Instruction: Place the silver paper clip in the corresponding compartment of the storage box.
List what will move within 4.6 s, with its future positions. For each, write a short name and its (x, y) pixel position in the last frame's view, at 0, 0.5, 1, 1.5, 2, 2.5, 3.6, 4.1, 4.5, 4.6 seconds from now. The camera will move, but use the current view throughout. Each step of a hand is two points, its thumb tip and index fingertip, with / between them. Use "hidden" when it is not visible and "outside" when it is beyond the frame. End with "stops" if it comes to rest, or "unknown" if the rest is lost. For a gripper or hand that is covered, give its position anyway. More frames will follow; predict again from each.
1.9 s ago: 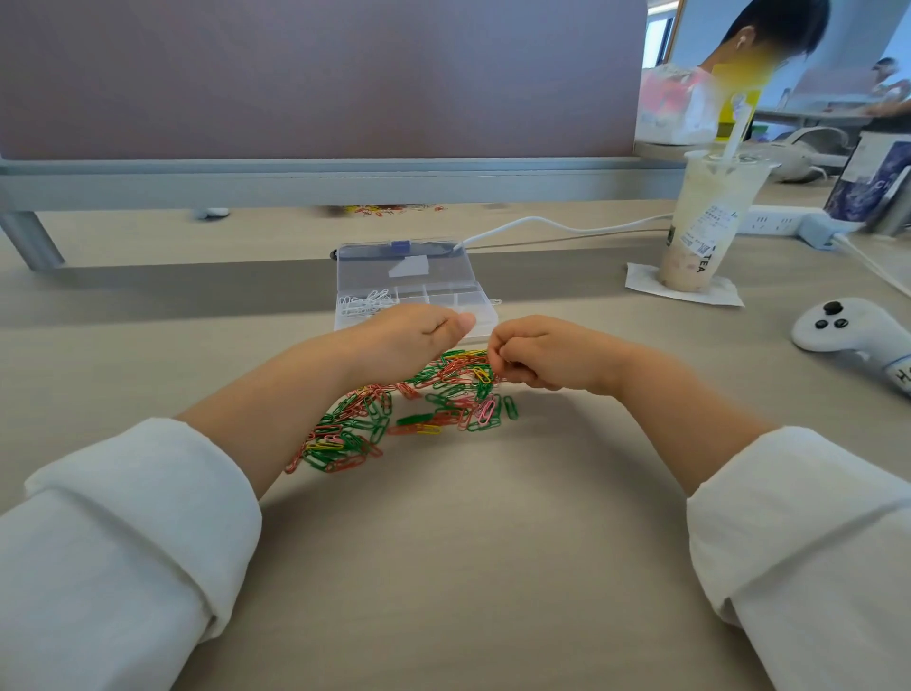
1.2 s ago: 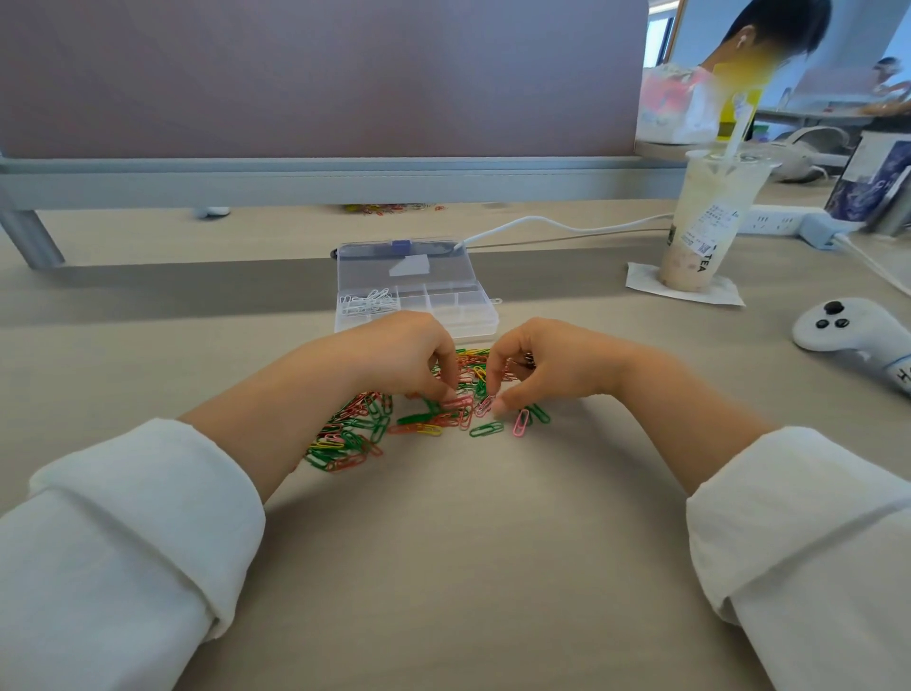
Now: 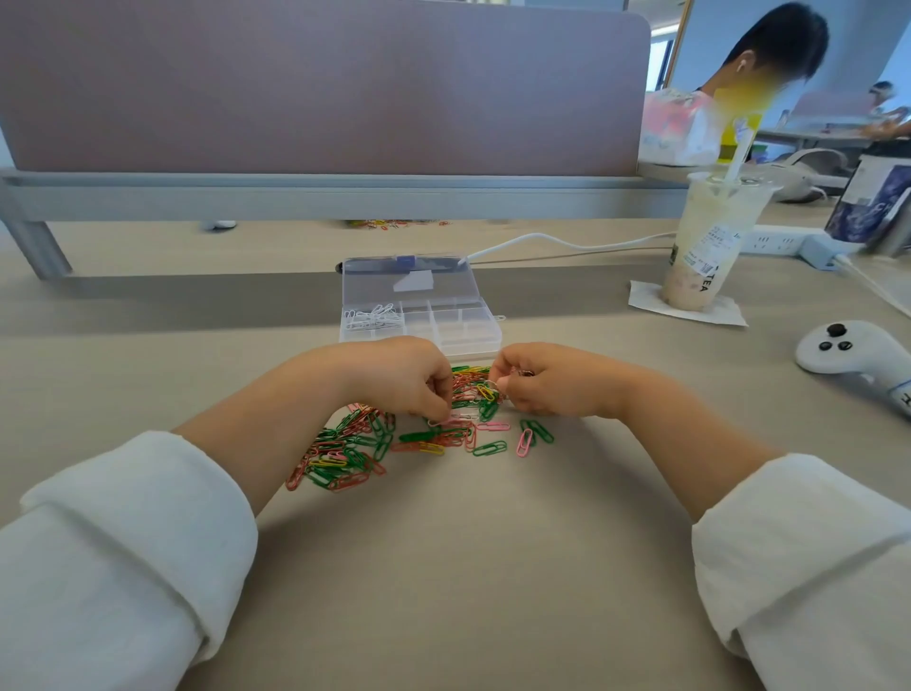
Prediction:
bunch of silver paper clips: hidden hidden hidden (536, 367) (553, 355) hidden (519, 374) (520, 376) hidden hidden
left hand: (455, 412)/(447, 410) (473, 414)/(469, 409) (465, 350)/(461, 360) (468, 326)/(450, 366) (467, 347)/(487, 370) (480, 323)/(480, 367) (473, 397)/(472, 381) (449, 402)/(451, 383) (436, 402)/(436, 396) (436, 404)/(434, 398)
right hand: (493, 379)/(489, 388) (495, 358)/(501, 380) (503, 338)/(515, 377) (495, 384)/(502, 384) (504, 385)/(523, 382) (503, 356)/(518, 376) (482, 391)/(486, 390) (483, 401)/(474, 398) (487, 370)/(495, 378) (501, 355)/(508, 365)

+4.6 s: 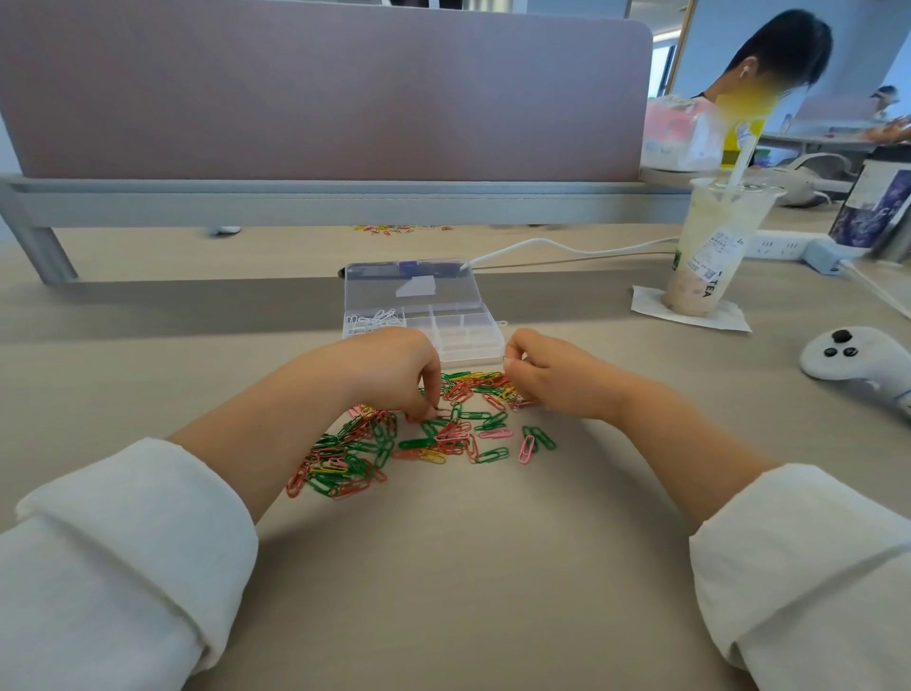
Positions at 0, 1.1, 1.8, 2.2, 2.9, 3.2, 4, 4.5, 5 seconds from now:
bunch of silver paper clips: hidden (541, 379) (558, 362) (547, 371) hidden hidden hidden hidden hidden
left hand: (438, 411)/(436, 404) (463, 389)/(455, 382) (456, 372)/(449, 385) (472, 360)/(460, 388) (472, 357)/(472, 369) (473, 326)/(461, 363) (511, 349)/(488, 381) (517, 392)/(510, 383) (507, 351)/(498, 363)
right hand: (503, 362)/(510, 372) (503, 401)/(511, 399) (523, 384)/(528, 386) (511, 390)/(520, 398) (514, 404)/(523, 405) (524, 403)/(533, 412) (563, 350)/(549, 369) (539, 337)/(560, 372) (551, 352)/(547, 379)

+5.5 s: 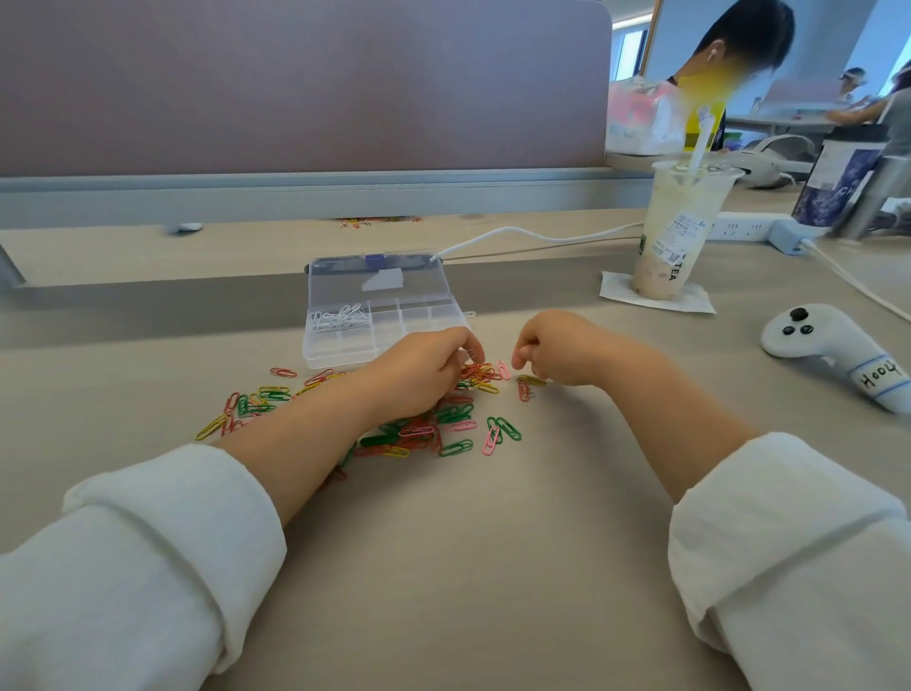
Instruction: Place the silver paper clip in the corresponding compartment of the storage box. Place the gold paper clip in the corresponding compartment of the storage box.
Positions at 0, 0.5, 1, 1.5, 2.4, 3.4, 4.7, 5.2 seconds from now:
bunch of silver paper clips: hidden hidden hidden hidden hidden hidden (307, 331) (318, 310)
left hand: (459, 344)/(483, 355) (476, 332)/(445, 373) (455, 348)/(467, 351) (450, 376)/(451, 372) (444, 382)/(431, 380) (322, 359)/(322, 352) (287, 376)/(301, 380) (287, 382)/(302, 379)
right hand: (530, 351)/(513, 365) (502, 388)/(523, 390) (512, 383)/(533, 377) (492, 391)/(500, 382) (492, 371)/(500, 386) (397, 312)/(413, 334) (267, 296)/(276, 323) (275, 306)/(274, 312)

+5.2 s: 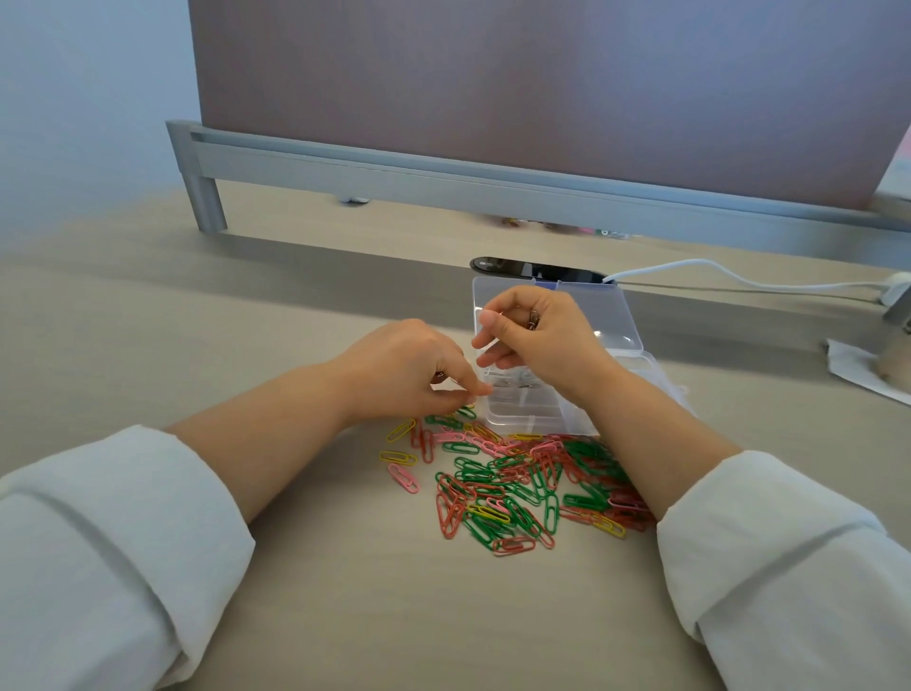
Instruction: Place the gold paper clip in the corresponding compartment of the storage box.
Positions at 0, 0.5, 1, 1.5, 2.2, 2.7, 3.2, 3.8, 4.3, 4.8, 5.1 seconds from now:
bunch of silver paper clips: (528, 328) (526, 377) stops
bunch of silver paper clips: (438, 378) (438, 377) (436, 377) (436, 377) (484, 370) (517, 365) (518, 335) (519, 369) (522, 373) (533, 381) (525, 368)
left hand: (478, 398)/(493, 399) (475, 397)/(494, 397) (484, 397)/(493, 397) (491, 389)/(486, 397) (554, 255)/(544, 308) (547, 292)/(569, 319) (524, 312)/(567, 302) (540, 286)/(568, 325) (534, 290)/(563, 337) (514, 350)/(540, 368) (520, 355)/(540, 370)
right hand: (479, 312)/(480, 319) (521, 280)/(472, 297) (508, 312)/(485, 287) (514, 319)/(487, 301) (546, 385)/(541, 339) (535, 428)/(537, 337) (536, 428)/(546, 354) (535, 431)/(562, 362) stops

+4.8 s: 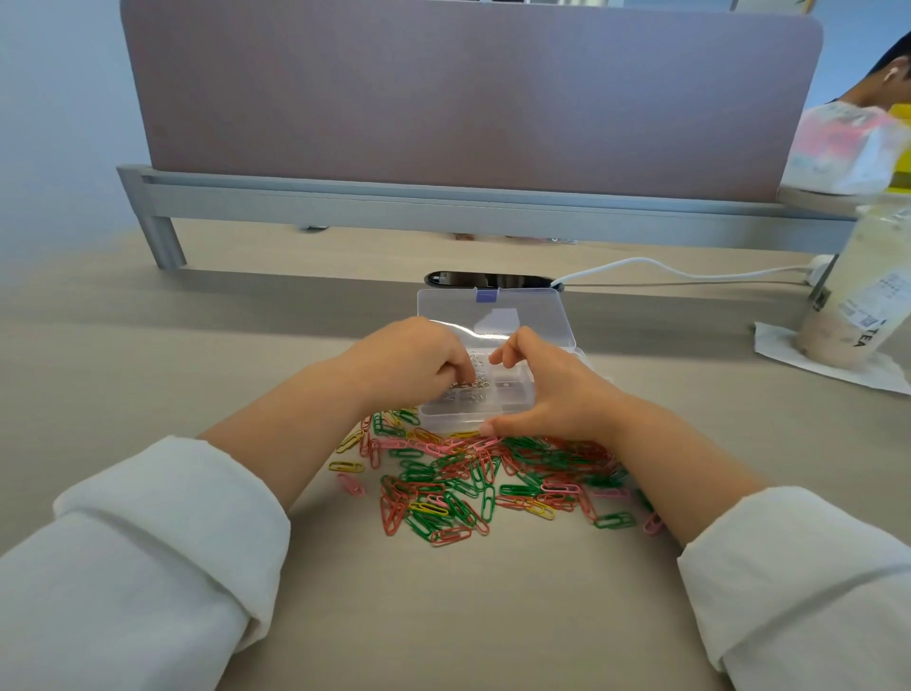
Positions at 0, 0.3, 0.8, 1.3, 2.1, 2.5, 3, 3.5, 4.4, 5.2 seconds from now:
clear plastic storage box: (500, 359) (500, 359) (500, 358) (501, 360) (512, 343) stops
left hand: (453, 356)/(481, 371) (458, 361)/(480, 373) (472, 410)/(485, 411) (471, 382)/(471, 375) (416, 391)/(422, 375) (395, 386)/(390, 382) (350, 414)/(364, 407) (351, 412)/(354, 410) (361, 386)/(354, 414) (370, 441)/(365, 433)
right hand: (478, 430)/(492, 365) (475, 432)/(495, 366) (524, 366)/(508, 362) (500, 391)/(497, 363) (486, 393)/(490, 347) (464, 374)/(462, 347) (410, 424)/(418, 419) (427, 422)/(423, 423) (385, 434)/(368, 441) (398, 438)/(406, 436)

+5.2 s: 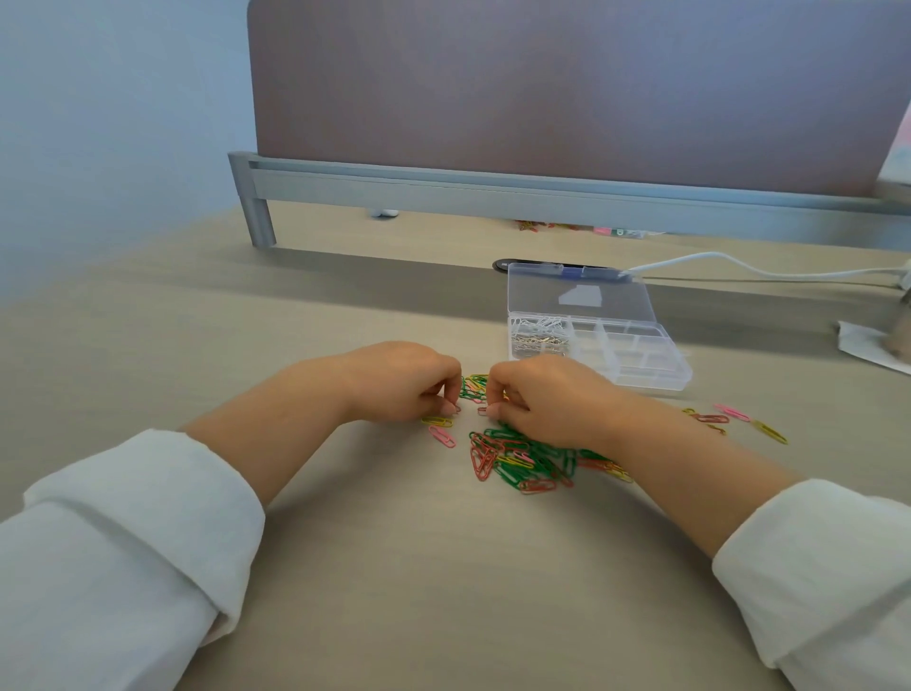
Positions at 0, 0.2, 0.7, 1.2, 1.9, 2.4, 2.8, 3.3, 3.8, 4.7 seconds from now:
left hand: (454, 403)/(448, 396) (463, 367)/(447, 374) (452, 339)/(449, 370) (433, 343)/(446, 365) (501, 425)/(506, 409) (492, 398)/(480, 400) (474, 385)/(465, 396) (501, 388)/(472, 418) (488, 440)/(479, 433) (535, 425)/(529, 447)
right hand: (482, 401)/(488, 401) (497, 365)/(506, 376) (487, 369)/(535, 394) (473, 472)/(450, 448) (560, 395)/(536, 409) (550, 390)/(544, 416) (505, 430)/(490, 428) (533, 408)/(528, 408) (511, 393)/(585, 419) (551, 494)/(574, 483)

